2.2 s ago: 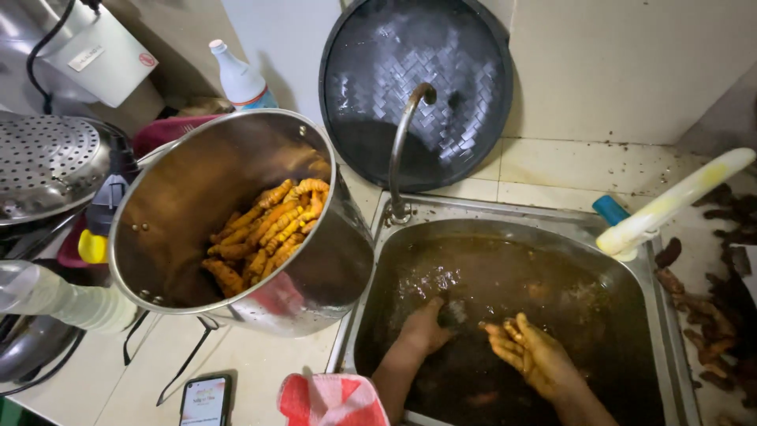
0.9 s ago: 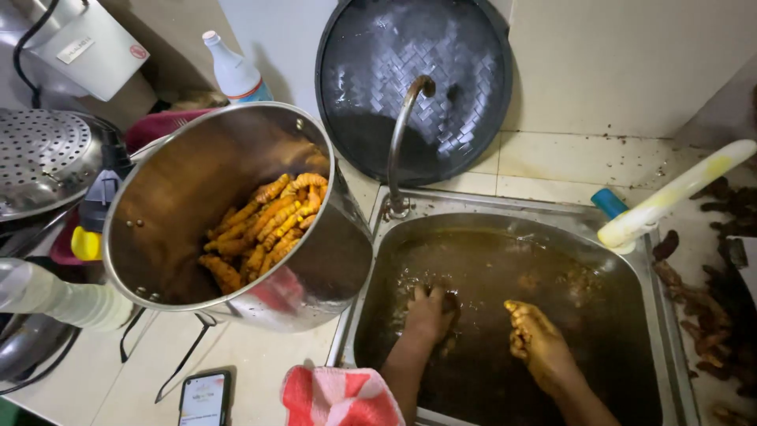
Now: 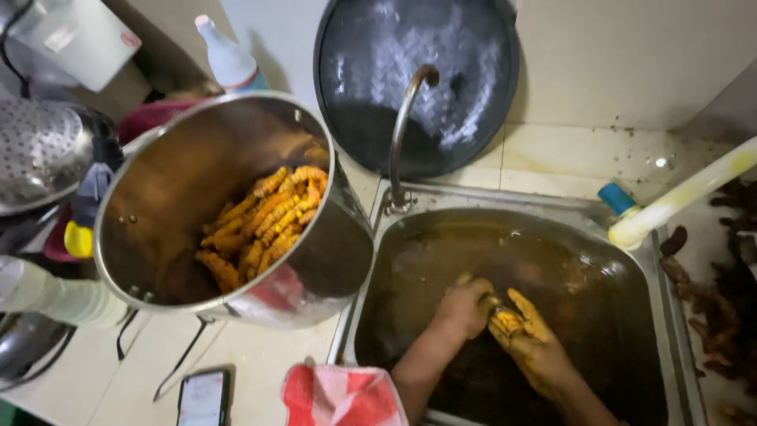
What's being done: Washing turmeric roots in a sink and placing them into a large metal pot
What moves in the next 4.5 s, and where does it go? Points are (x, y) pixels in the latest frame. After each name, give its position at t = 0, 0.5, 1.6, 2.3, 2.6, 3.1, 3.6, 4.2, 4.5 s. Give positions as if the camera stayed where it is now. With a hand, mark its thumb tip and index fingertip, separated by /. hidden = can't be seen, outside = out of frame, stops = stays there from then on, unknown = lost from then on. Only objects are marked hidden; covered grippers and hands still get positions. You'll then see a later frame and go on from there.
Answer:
dark steel wool scrubber: (490, 304) (489, 301) hidden (487, 307) hidden hidden hidden (497, 291) (497, 287)
ridged orange turmeric root: (507, 319) (514, 318) (519, 327) (525, 334) (526, 322) (527, 318) (531, 332) (520, 325) (527, 321)
left hand: (495, 307)/(501, 301) (498, 306)/(504, 298) (448, 319)/(451, 297) (499, 304)/(492, 301) (523, 321)/(521, 311) (506, 296)/(501, 285) (529, 324)/(525, 314) (505, 300)/(498, 290) (502, 295)/(497, 284)
right hand: (504, 336)/(512, 292) (519, 335)/(500, 293) (506, 340)/(508, 332) (514, 314)/(520, 337) (517, 326)/(518, 325) (525, 302)/(528, 330) (515, 324)/(514, 329) (522, 312)/(523, 339) (524, 317)/(521, 321)

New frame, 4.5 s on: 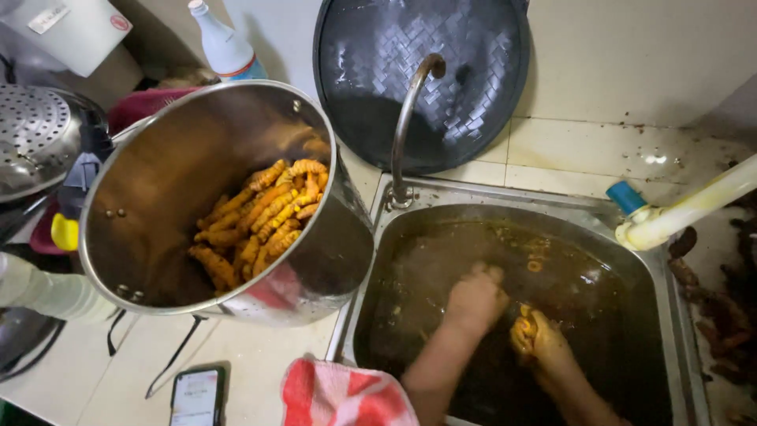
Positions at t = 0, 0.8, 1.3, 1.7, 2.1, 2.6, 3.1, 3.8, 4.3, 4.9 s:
dark steel wool scrubber: (498, 288) (501, 279) (498, 285) (496, 289) (494, 294) (475, 285) (456, 276) (477, 286) (495, 294) (457, 286)
ridged orange turmeric root: (526, 322) (526, 325) (525, 326) (532, 317) (522, 315) (528, 304) (508, 308) (522, 320) (508, 320) (503, 308)
left hand: (503, 296)/(498, 284) (506, 289)/(501, 279) (523, 305)/(515, 293) (486, 289)/(478, 276) (508, 299)/(501, 290) (531, 299)/(526, 293) (473, 279)/(461, 266) (513, 311)/(505, 301) (501, 299)/(496, 297) (466, 292)/(460, 278)
right hand: (523, 317)/(520, 322) (527, 317)/(522, 324) (527, 317)/(520, 315) (534, 303)/(533, 338) (529, 305)/(522, 327) (536, 302)/(530, 322) (499, 319)/(494, 300) (501, 331)/(503, 317) (498, 329)/(497, 311) (508, 313)/(499, 307)

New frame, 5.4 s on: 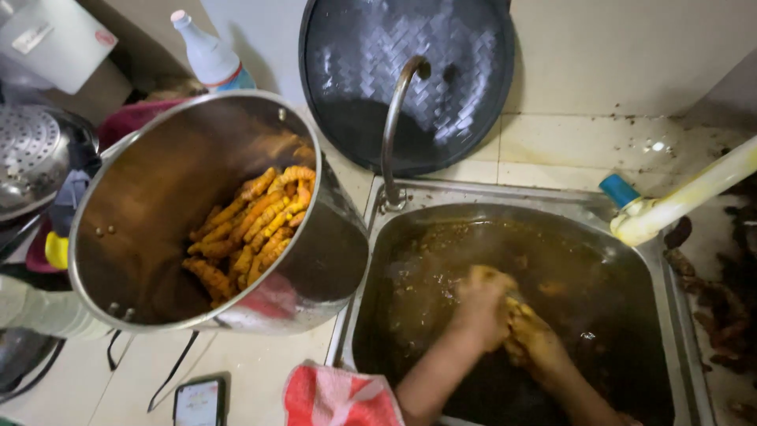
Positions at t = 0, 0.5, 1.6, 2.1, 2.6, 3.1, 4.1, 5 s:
dark steel wool scrubber: (462, 289) (467, 288) (484, 277) hidden hidden hidden hidden hidden
ridged orange turmeric root: (513, 310) (511, 306) (523, 313) (515, 328) (518, 321) (521, 312) (534, 321) (544, 320)
left hand: (501, 318)/(508, 293) (476, 299)/(466, 279) (496, 279)/(483, 265) (506, 303)/(502, 292) (506, 307)/(501, 297) (520, 340)/(514, 329) (530, 314)/(521, 305) (534, 330)/(524, 321)
right hand: (511, 318)/(506, 314) (517, 311)/(507, 293) (530, 300)/(513, 296) (523, 308)/(512, 298) (526, 326)/(509, 309) (532, 308)/(514, 296) (520, 336)/(521, 317) (551, 297)/(519, 298)

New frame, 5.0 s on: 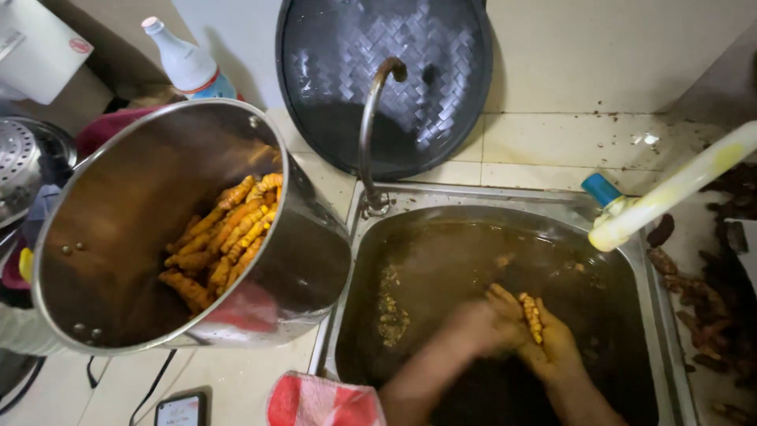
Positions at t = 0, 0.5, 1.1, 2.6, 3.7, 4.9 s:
dark steel wool scrubber: hidden (505, 311) hidden hidden hidden (461, 289)
ridged orange turmeric root: (531, 317) (524, 318) (515, 329) (522, 337) hidden (499, 319)
left hand: (519, 329)/(510, 320) (514, 322)/(505, 303) (518, 306)/(506, 289) (525, 324)/(514, 313) (528, 335)/(527, 313) (474, 295)/(467, 288)
right hand: (537, 294)/(506, 296) (530, 299)/(512, 296) (522, 316)/(515, 311) (512, 323)/(504, 313) (522, 326)/(510, 298) (509, 303)/(498, 291)

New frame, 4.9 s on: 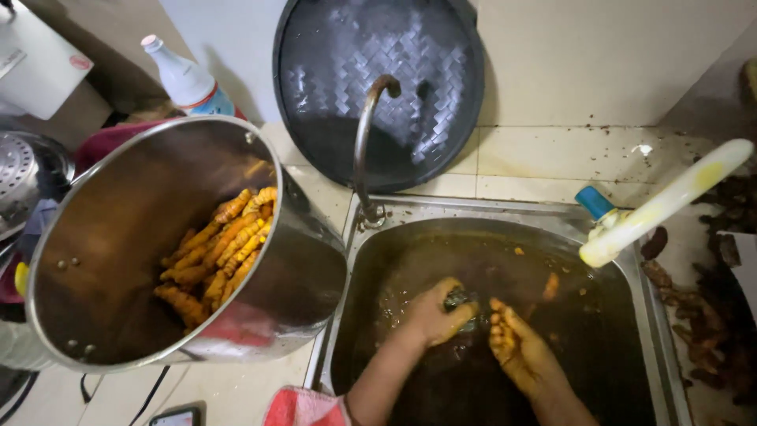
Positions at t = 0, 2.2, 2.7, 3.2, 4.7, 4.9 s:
dark steel wool scrubber: (458, 301) hidden hidden hidden hidden (440, 343)
ridged orange turmeric root: (497, 331) (455, 294) hidden hidden hidden hidden
ridged orange turmeric root: hidden hidden hidden hidden (542, 329) (546, 349)
right hand: (506, 315)/(495, 302) (441, 298)/(432, 255) (349, 278)/(341, 240) (534, 318)/(532, 311) (531, 352)/(530, 325) (555, 341)/(527, 312)

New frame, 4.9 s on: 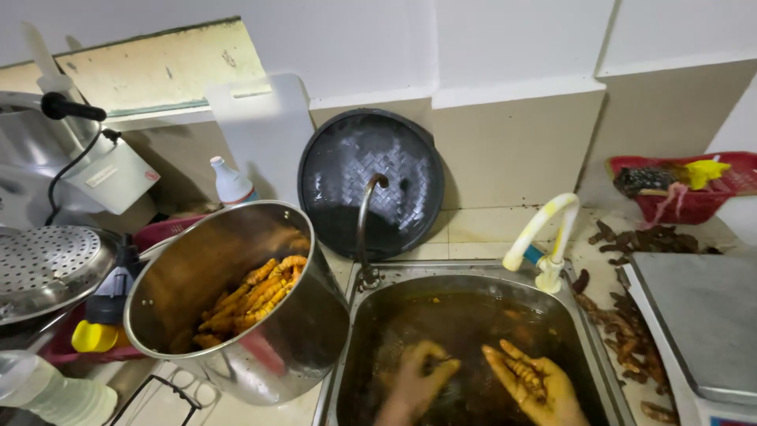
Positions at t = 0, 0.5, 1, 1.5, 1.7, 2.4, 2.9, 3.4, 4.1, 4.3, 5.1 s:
dark steel wool scrubber: (433, 364) hidden hidden hidden hidden hidden (472, 374) (441, 369) hidden hidden (451, 353)
ridged orange turmeric root: (524, 374) (513, 376) (502, 379) (515, 396) (505, 387) (509, 393) (485, 391) (487, 390) (487, 372) (491, 385) (491, 378)
left hand: (456, 366)/(444, 364) (506, 377)/(491, 354) (455, 359)/(435, 340) (504, 387)/(496, 359) (508, 367)/(492, 365) (444, 390)/(440, 374) (483, 387)/(477, 359) (449, 378)/(450, 364) (482, 357)/(470, 343) (469, 343)/(462, 335) (464, 364)/(454, 355)
right hand: (529, 364)/(504, 345) (510, 365)/(505, 370) (505, 374)/(495, 361) (506, 382)/(499, 375) (506, 380)/(500, 374) (515, 372)/(513, 365) (473, 406)/(472, 388) (479, 395)/(479, 391) (487, 390)/(491, 366) (486, 386)/(488, 372) (486, 387)/(487, 372)

